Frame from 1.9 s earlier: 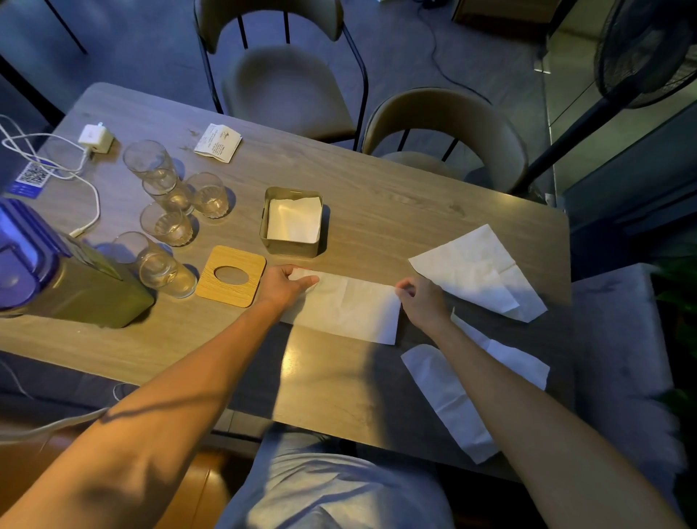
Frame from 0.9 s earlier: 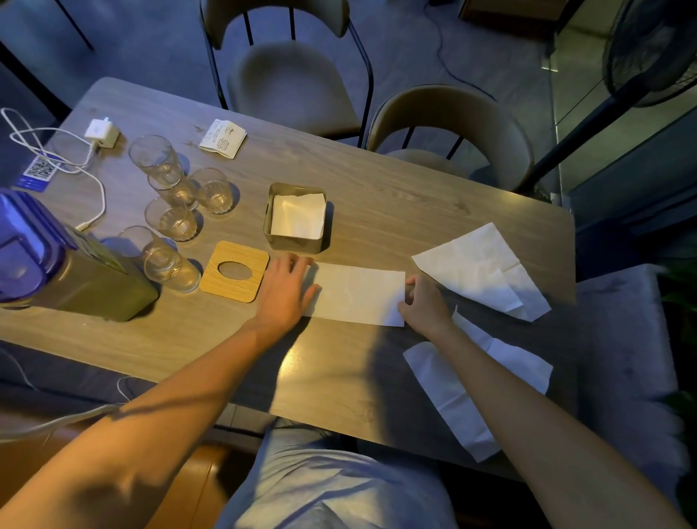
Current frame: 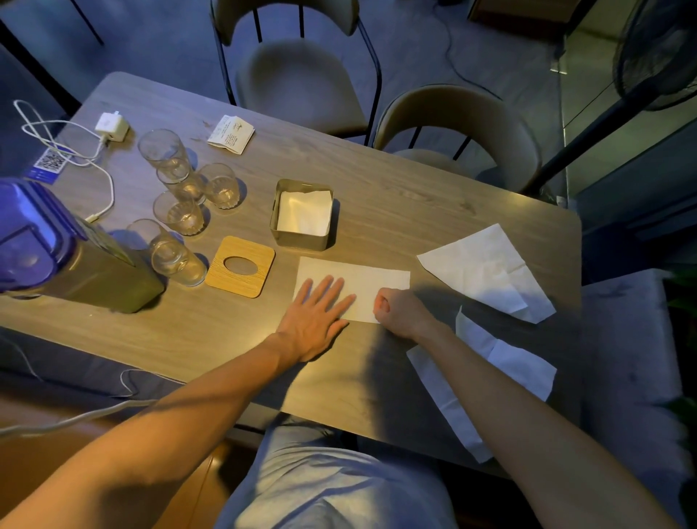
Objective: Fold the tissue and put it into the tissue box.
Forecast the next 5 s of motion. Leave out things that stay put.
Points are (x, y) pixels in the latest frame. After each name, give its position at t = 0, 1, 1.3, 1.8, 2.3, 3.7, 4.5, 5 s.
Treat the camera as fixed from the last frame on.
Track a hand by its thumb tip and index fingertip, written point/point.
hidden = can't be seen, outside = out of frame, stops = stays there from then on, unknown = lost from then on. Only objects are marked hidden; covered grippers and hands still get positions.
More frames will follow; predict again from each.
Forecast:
white paper tissue: (353, 290) (345, 319) (347, 320) (344, 318) (345, 325) (366, 288) (352, 259) (325, 233)
left hand: (346, 321)/(350, 289) (336, 325)/(336, 299) (334, 328)/(342, 299) (330, 317)/(311, 291) (329, 319)/(316, 310) (345, 278)/(349, 256) (339, 232)/(336, 234) (299, 195)/(306, 204)
right hand: (380, 308)/(379, 314) (364, 305)/(372, 300) (365, 300)/(369, 305) (371, 302)/(370, 288) (374, 307)/(372, 293) (382, 290)/(378, 273) (373, 250)/(373, 232) (341, 212)/(336, 215)

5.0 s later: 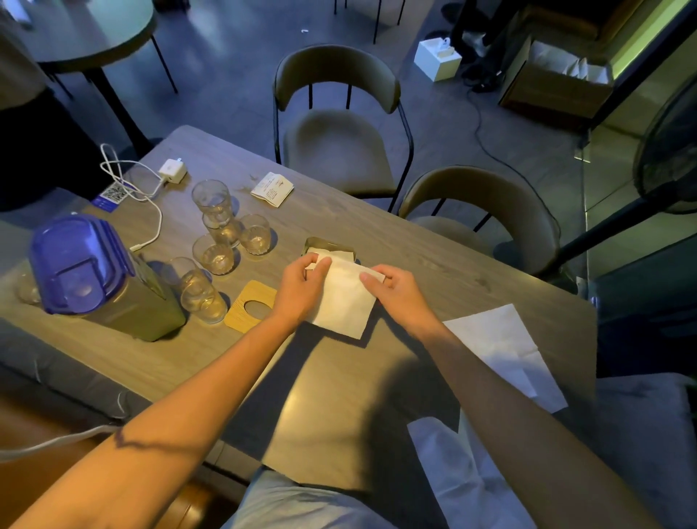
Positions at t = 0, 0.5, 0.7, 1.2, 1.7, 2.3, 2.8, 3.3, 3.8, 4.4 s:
white paper tissue: (343, 296) (323, 266) (325, 267) (330, 270) stops
white paper tissue: (463, 474) (463, 474) (463, 474) (463, 474) (463, 474) (463, 474) (463, 474) (463, 474) (458, 463) (426, 421)
left hand: (324, 258)/(330, 265) (305, 235)/(302, 238) (310, 253)/(304, 233) (316, 273)/(316, 252) (318, 288)/(314, 251) (304, 275)/(311, 255) (321, 263)/(319, 246) (422, 304)/(427, 288) (463, 423)/(443, 403) (423, 382)/(426, 377)
right hand: (361, 278)/(356, 279) (346, 257)/(357, 274) (348, 256)/(357, 268) (348, 257)/(352, 269) (344, 266)/(343, 262) (342, 290)/(352, 262) (346, 274)/(356, 254) (428, 316)/(439, 293) (476, 414)/(474, 389) (453, 402)/(457, 361)

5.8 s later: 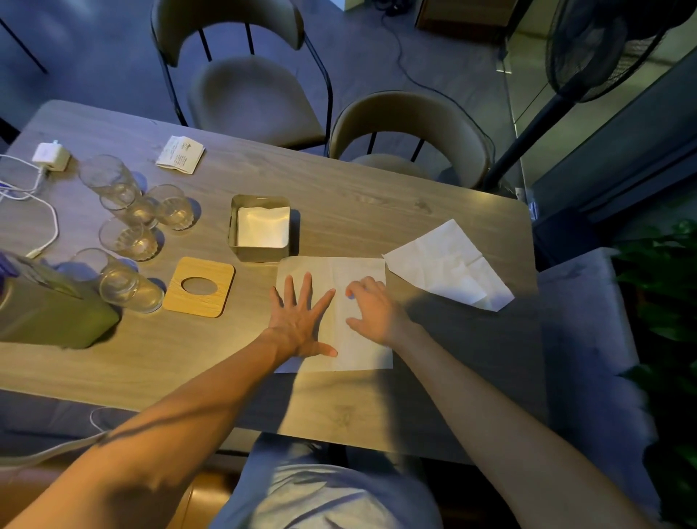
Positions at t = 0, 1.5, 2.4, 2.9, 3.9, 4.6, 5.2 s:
white paper tissue: (335, 314) (335, 319) (344, 343) (346, 310) (347, 327) stops
left hand: (339, 349)/(329, 284) (305, 324)/(302, 284) (294, 294)/(296, 274) (314, 268)/(317, 262) (310, 347)/(323, 327) (328, 352)/(340, 307) (321, 355)/(330, 300)
right hand: (347, 320)/(347, 291) (345, 300)/(352, 268) (378, 299)/(375, 299) (380, 291)/(376, 282) (365, 334)/(384, 331) (361, 341)/(355, 299) (366, 344)/(364, 300)

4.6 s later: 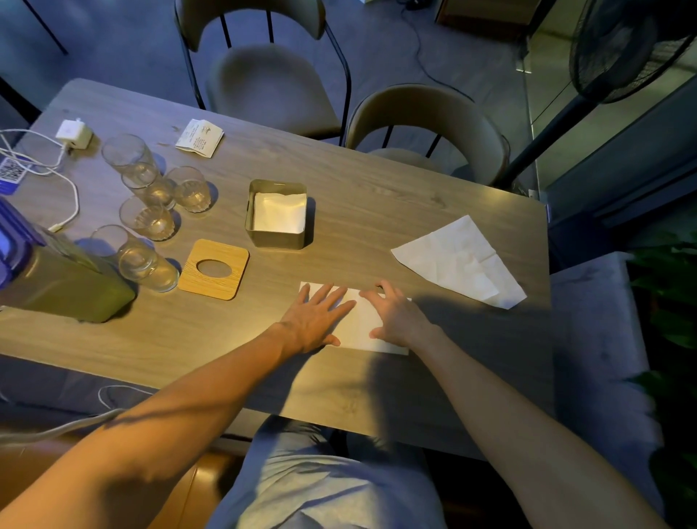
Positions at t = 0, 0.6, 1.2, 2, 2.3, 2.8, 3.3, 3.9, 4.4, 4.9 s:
white paper tissue: (357, 321) (357, 320) (354, 324) (356, 319) (330, 318) (319, 314) (329, 310) (323, 308) (300, 259) (276, 204)
left hand: (338, 340)/(351, 296) (331, 343)/(342, 289) (308, 339)/(323, 276) (314, 344)/(342, 301) (312, 334)/(325, 291) (297, 308)/(300, 273) (312, 333)/(307, 288) (311, 291)/(303, 267) (276, 228)/(282, 229) (252, 173)/(257, 182)
right hand: (371, 331)/(366, 289) (376, 334)/(375, 291) (392, 330)/(398, 295) (374, 295)/(374, 285) (337, 280)/(339, 270) (345, 308)/(338, 301) (346, 306)/(355, 287) (334, 294)/(331, 290) (321, 242)/(318, 239) (303, 193)/(304, 206)

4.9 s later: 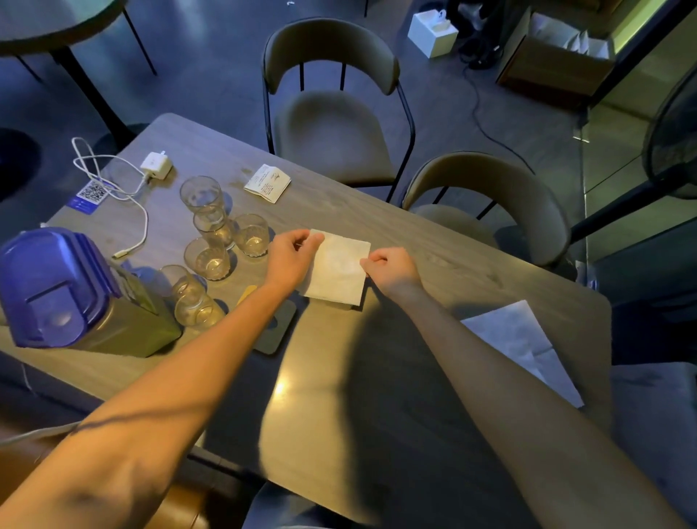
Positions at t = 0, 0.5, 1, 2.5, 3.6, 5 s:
white paper tissue: (335, 268) (333, 276) (334, 273) (347, 280) (337, 277) (337, 277)
white paper tissue: (524, 347) (524, 347) (524, 347) (524, 347) (499, 344) (416, 351)
left hand: (318, 235)/(320, 243) (324, 246)/(324, 244) (328, 266)/(324, 253) (353, 259)/(348, 237) (443, 378)/(462, 345) (375, 369)/(382, 369)
right hand: (363, 261)/(362, 274) (357, 261)/(364, 266) (357, 259)/(363, 257) (389, 274)/(394, 248) (507, 375)/(516, 356) (450, 380)/(446, 392)

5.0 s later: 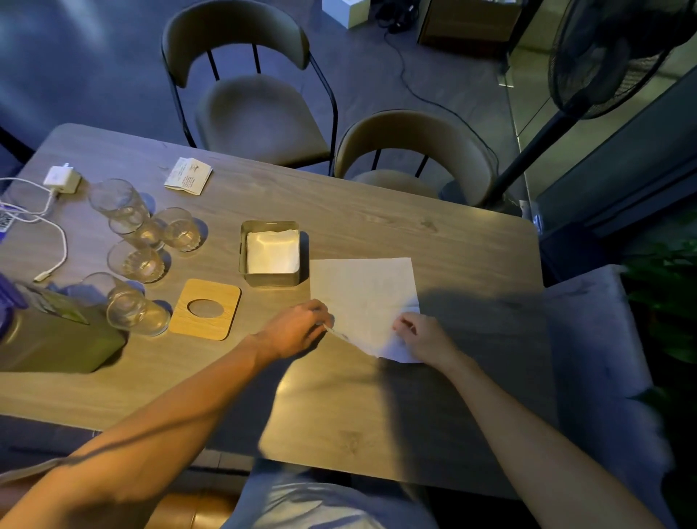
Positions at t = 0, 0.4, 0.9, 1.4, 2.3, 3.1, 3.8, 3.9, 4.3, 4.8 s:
white paper tissue: (365, 305) (357, 296) (354, 296) (367, 316) (373, 326) stops
left hand: (325, 329)/(332, 328) (314, 305)/(321, 305) (304, 292)/(309, 297) (325, 333)/(326, 314) (328, 321)/(319, 329) (368, 354)/(371, 327) (344, 357)/(355, 328) (352, 366)/(366, 341) (343, 372)/(366, 349) (353, 376)/(368, 348)
right hand: (398, 323)/(397, 335) (396, 311)/(399, 308) (399, 319)/(400, 320) (414, 313)/(410, 306) (418, 339)/(422, 317) (390, 340)/(392, 332) (388, 350)/(395, 352) (388, 349)/(394, 351) (391, 353)/(399, 337) (391, 356)/(402, 320)

